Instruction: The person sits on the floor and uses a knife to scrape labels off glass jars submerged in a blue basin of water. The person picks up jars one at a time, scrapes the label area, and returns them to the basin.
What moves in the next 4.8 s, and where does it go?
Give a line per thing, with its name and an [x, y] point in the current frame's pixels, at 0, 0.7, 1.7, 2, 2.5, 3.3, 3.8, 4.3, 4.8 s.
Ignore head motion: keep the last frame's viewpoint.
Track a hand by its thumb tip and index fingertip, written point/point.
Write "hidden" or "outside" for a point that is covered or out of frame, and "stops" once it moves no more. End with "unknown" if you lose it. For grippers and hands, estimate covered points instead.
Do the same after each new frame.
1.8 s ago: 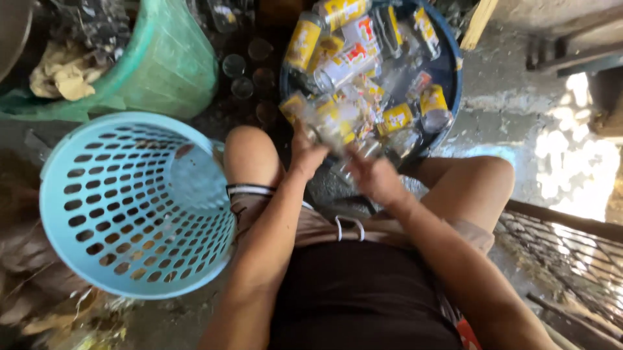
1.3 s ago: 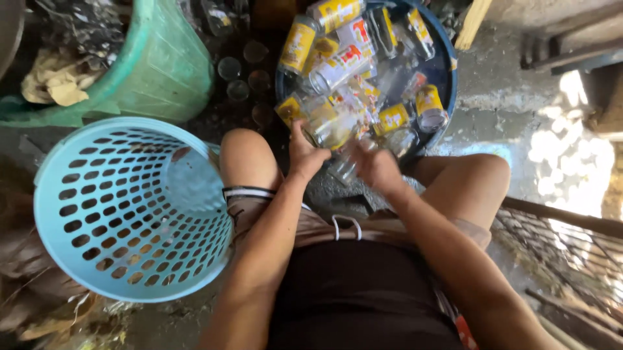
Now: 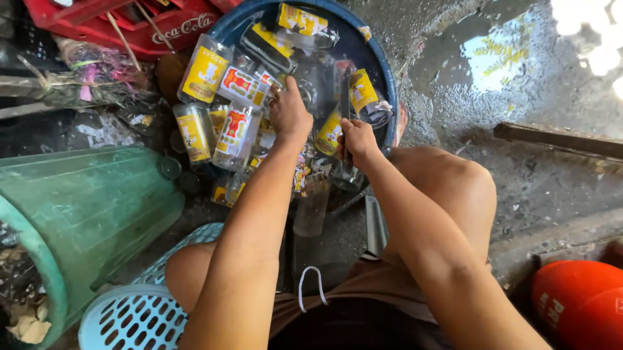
metal knife: [346, 105] [331, 120] [258, 206] [249, 227] [274, 191] [250, 221] [262, 206] [274, 209] [267, 192]
clear glass jar: [300, 94] [283, 112] [245, 220] [244, 213] [245, 213] [245, 219] [247, 221] [251, 210] [246, 213]
left hand: [299, 110]/[291, 81] [289, 139]/[268, 112] [255, 245]/[224, 225] [258, 241]/[228, 223] [263, 234]/[233, 217] [253, 238]/[222, 222] [251, 236]/[225, 225] [263, 231]/[231, 217] [242, 226]/[233, 214]
right hand: [342, 122]/[339, 128] [338, 146]/[338, 142] [283, 239]/[278, 216] [291, 238]/[280, 220] [302, 225]/[286, 209] [287, 233]/[277, 214] [277, 229]/[273, 208] [288, 230]/[278, 215] [293, 214]/[299, 218]

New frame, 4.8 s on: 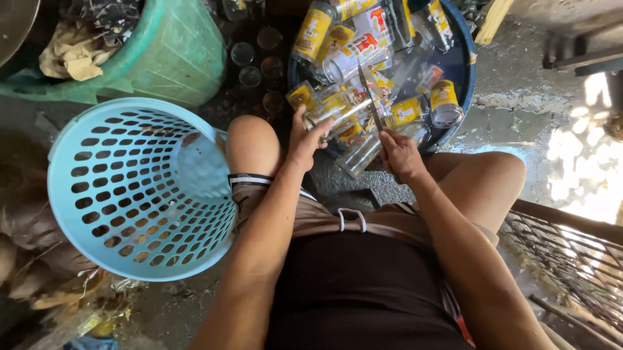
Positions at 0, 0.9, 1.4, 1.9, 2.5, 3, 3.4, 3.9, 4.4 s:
metal knife: [372, 102] [349, 122] [318, 122] [343, 116] [432, 95] [439, 86] [443, 76] [381, 128] [360, 119]
clear glass jar: [334, 112] [334, 112] [333, 111] [340, 118] [417, 60] [428, 48] [423, 55] [349, 105] [340, 109]
left hand: [332, 116]/[312, 110] [315, 107]/[322, 124] [315, 107]/[321, 126] [326, 110]/[322, 123] [410, 81]/[405, 56] [402, 81]/[412, 50] [407, 79]/[417, 44] [334, 129]/[329, 92] [324, 130]/[317, 99]
right hand: [382, 131]/[376, 141] [352, 146]/[354, 127] [355, 150]/[352, 138] [366, 143]/[365, 127] [426, 107]/[416, 112] [429, 110]/[419, 115] [438, 99]/[428, 105] [381, 149]/[379, 133] [370, 148]/[372, 129]

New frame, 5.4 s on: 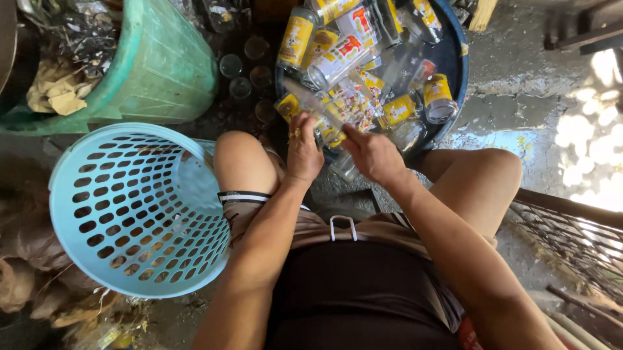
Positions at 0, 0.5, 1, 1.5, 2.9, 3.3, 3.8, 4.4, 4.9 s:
metal knife: [319, 109] [324, 129] [331, 142] [356, 117] [419, 90] [425, 95] [434, 86] [398, 103] [332, 123]
clear glass jar: [326, 115] [330, 114] [324, 113] [324, 114] [365, 95] [416, 52] [419, 53] [338, 97] [324, 123]
left hand: [315, 141]/[318, 117] [316, 141]/[304, 114] [321, 138]/[307, 115] [324, 141]/[299, 113] [350, 122]/[368, 92] [394, 75]/[418, 52] [393, 70]/[415, 42] [328, 96]/[317, 104] [312, 123]/[311, 135]
right hand: [349, 141]/[347, 126] [346, 160]/[346, 142] [347, 168]/[347, 149] [361, 156]/[358, 135] [415, 111]/[409, 116] [417, 108]/[411, 111] [422, 105]/[417, 110] [402, 125]/[400, 114] [353, 149]/[352, 130]

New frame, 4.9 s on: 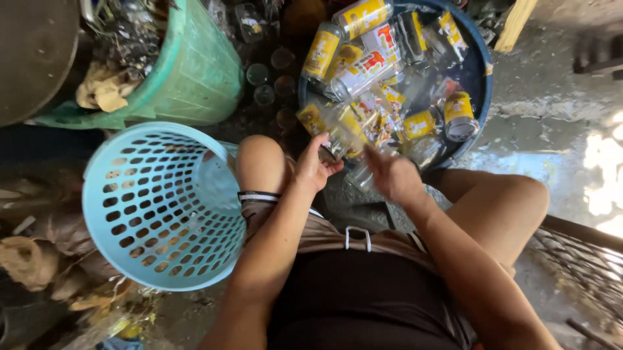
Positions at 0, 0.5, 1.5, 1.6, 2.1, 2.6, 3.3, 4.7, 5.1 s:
metal knife: [349, 134] [361, 125] [402, 134] [401, 137] [409, 135] [403, 134] [410, 144] [568, 54] [573, 51]
clear glass jar: [341, 134] [343, 130] [230, 189] [236, 188] [237, 176] [237, 176] hidden hidden hidden
light blue plastic basket: [167, 206] [167, 206] [167, 206] [167, 206] [167, 206] [177, 194] [198, 190] [180, 173] [180, 173]
glass jar with yellow label: [459, 115] [459, 115] [459, 115] [459, 115] [459, 115] [459, 115] [459, 115] [458, 106] [443, 86]
left hand: [328, 133]/[327, 145] [333, 133]/[329, 138] [239, 184]/[223, 197] [245, 182]/[231, 193] [236, 170]/[248, 174] [262, 176]/[249, 165] [275, 135]/[274, 137] [476, 116]/[447, 115] [435, 97]/[432, 73]
right hand: [368, 161]/[368, 143] [379, 159]/[377, 144] [413, 169]/[410, 183] [413, 169]/[412, 180] [419, 163]/[422, 174] [416, 162]/[414, 175] [402, 159]/[408, 151] [560, 60]/[545, 62] [566, 57]/[546, 62]

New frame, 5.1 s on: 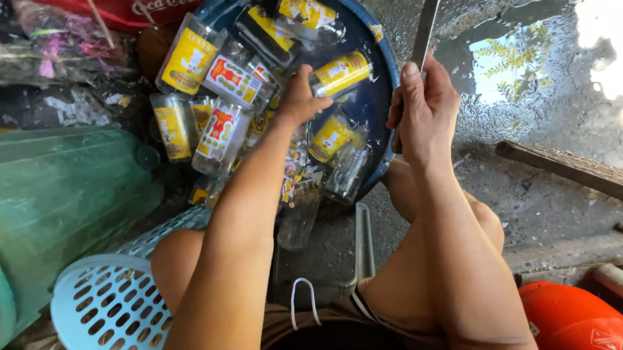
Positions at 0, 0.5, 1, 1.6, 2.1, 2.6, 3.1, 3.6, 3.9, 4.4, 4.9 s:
metal knife: [423, 39] [421, 44] [419, 45] [419, 54] [422, 59] [436, 90] [390, 151] [268, 213] [282, 206] [218, 175] [203, 202]
glass jar with yellow label: [339, 74] [339, 83] [339, 74] [342, 69] [314, 172] stops
glass jar with yellow label: [331, 137] [331, 137] [331, 137] [331, 137] [323, 134] [323, 129] [289, 194] [211, 203] [228, 203] [186, 185] [183, 190]
left hand: [330, 101]/[314, 71] [309, 97]/[319, 61] [322, 105]/[311, 61] [324, 92]/[309, 59] [359, 132]/[341, 101] [343, 126]/[300, 99] [289, 186]/[242, 159] [196, 209]/[172, 198] [214, 208]/[195, 189] [199, 203]/[147, 179] [198, 212]/[151, 188]
right hand: [410, 65]/[401, 60] [408, 64]/[400, 64] [398, 67]/[397, 62] [395, 68]/[397, 61] [397, 67]/[398, 67] [409, 74]/[416, 86] [378, 172]/[381, 185] [281, 245]/[286, 229] [290, 221]/[290, 226] [240, 197]/[245, 202] [229, 222]/[222, 203]

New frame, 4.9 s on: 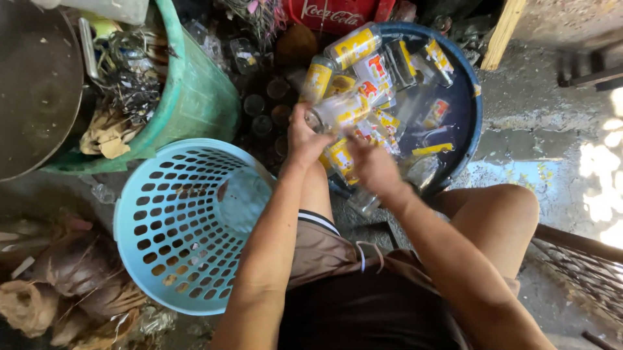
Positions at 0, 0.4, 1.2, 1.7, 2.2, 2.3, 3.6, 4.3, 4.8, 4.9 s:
metal knife: [346, 126] [374, 105] [365, 103] [365, 112] [368, 115] [373, 111] [355, 126] [354, 127] [347, 121] [369, 109]
right hand: [359, 149]/[354, 135] [360, 130]/[360, 127] [360, 136]/[355, 122] [354, 126]/[355, 124] [363, 140]/[364, 121] [375, 121]/[378, 116] [355, 137]/[355, 118] [355, 141]/[358, 128] [357, 140]/[356, 123] [360, 133]/[363, 122]

